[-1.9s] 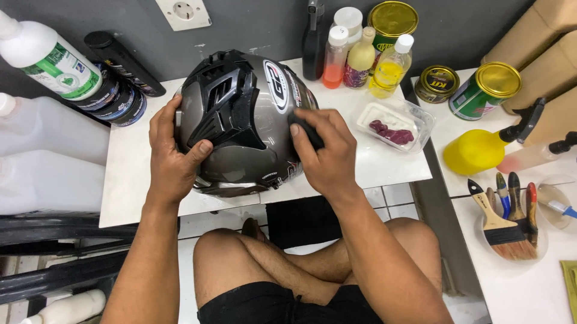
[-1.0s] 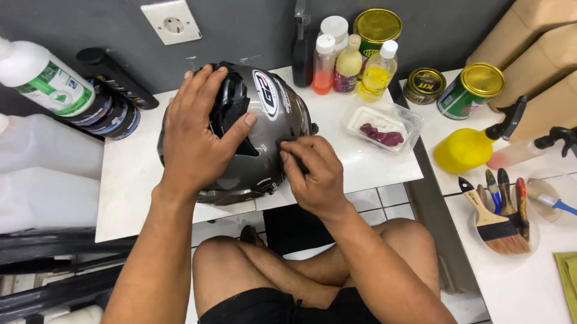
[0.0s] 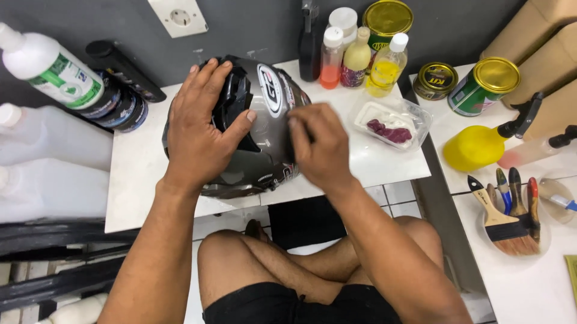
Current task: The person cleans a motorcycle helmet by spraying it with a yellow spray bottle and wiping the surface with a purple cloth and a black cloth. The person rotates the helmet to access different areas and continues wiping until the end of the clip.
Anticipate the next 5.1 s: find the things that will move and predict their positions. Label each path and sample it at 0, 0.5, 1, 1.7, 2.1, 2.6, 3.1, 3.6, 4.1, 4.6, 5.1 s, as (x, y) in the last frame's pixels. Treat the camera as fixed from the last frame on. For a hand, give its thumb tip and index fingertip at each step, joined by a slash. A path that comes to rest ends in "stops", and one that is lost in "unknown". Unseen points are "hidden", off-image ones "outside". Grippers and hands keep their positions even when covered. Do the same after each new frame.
gray motorcycle helmet: (240, 127) (239, 127) (241, 127) (239, 130) (242, 130) (249, 128) (246, 126) (242, 125) (244, 126) (250, 135) (251, 133)
black cloth: (304, 131) (301, 124) (291, 135) (287, 95) (272, 96) (310, 184) (277, 139) (261, 128) (267, 78) (302, 191) (323, 135)
left hand: (251, 113)/(229, 65) (249, 113)/(227, 66) (243, 105)/(227, 65) (237, 103)/(227, 66) (236, 101)/(228, 65) (235, 102)/(224, 66) (233, 101)/(226, 65) (229, 101)/(224, 66) (230, 101)/(221, 64) (225, 101)/(206, 58) (235, 164)/(190, 140)
right hand: (295, 119)/(290, 116) (291, 113)/(286, 109) (285, 126)/(277, 126) (277, 89)/(272, 86) (264, 85)/(258, 84) (313, 170)/(319, 155) (277, 151)/(276, 139) (256, 135)/(261, 127) (266, 79)/(270, 78) (309, 179)/(309, 179) (329, 123)/(328, 118)

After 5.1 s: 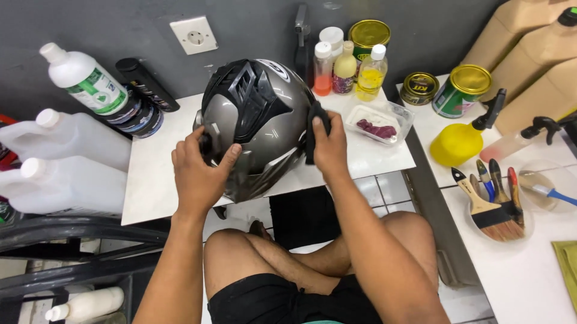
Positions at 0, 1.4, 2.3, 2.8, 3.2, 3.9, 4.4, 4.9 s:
gray motorcycle helmet: (254, 126) (265, 119) (264, 120) (265, 121) (264, 122) (263, 121) (266, 120) (268, 121)
black cloth: (316, 129) (293, 150) (321, 109) (298, 137) (308, 81) (295, 92) (289, 118) (315, 172)
left hand: (241, 149)/(204, 132) (228, 97)/(228, 70) (226, 99)/(226, 71) (227, 101)/(226, 74) (228, 103)/(225, 75) (228, 102)/(224, 75) (231, 102)/(227, 74) (225, 109)/(210, 83)
right hand: (321, 118)/(320, 114) (275, 171)/(273, 179) (321, 116)/(318, 106) (297, 139)/(286, 132) (306, 97)/(306, 78) (288, 105)/(293, 80) (278, 142)/(279, 115) (326, 159)/(321, 159)

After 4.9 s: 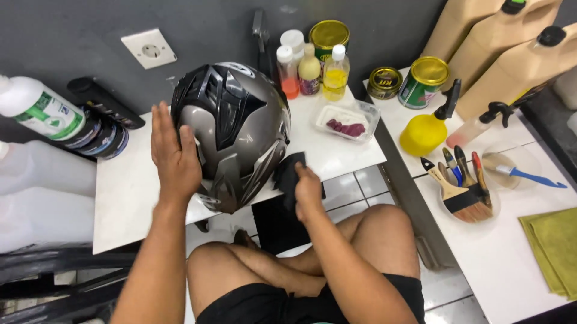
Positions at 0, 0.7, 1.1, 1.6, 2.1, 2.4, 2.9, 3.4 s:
gray motorcycle helmet: (231, 133) (226, 139) (219, 142) (217, 143) (208, 142) (207, 144) (200, 146) (201, 145)
black cloth: (289, 177) (272, 187) (254, 200) (251, 207) (268, 208) (271, 211) (259, 226) (302, 149)
left hand: (183, 126)/(164, 101) (192, 194)/(184, 200) (164, 188)/(170, 181) (173, 175)/(137, 142) (151, 169)/(127, 139) (150, 169)/(124, 156) (164, 200)/(207, 158) (191, 184)/(201, 167)
right hand: (298, 163)/(294, 163) (282, 162)/(269, 162) (265, 160)/(264, 180) (273, 164)/(251, 172) (271, 165)/(264, 166) (259, 177)/(260, 167) (253, 189)/(252, 182) (301, 158)/(299, 136)

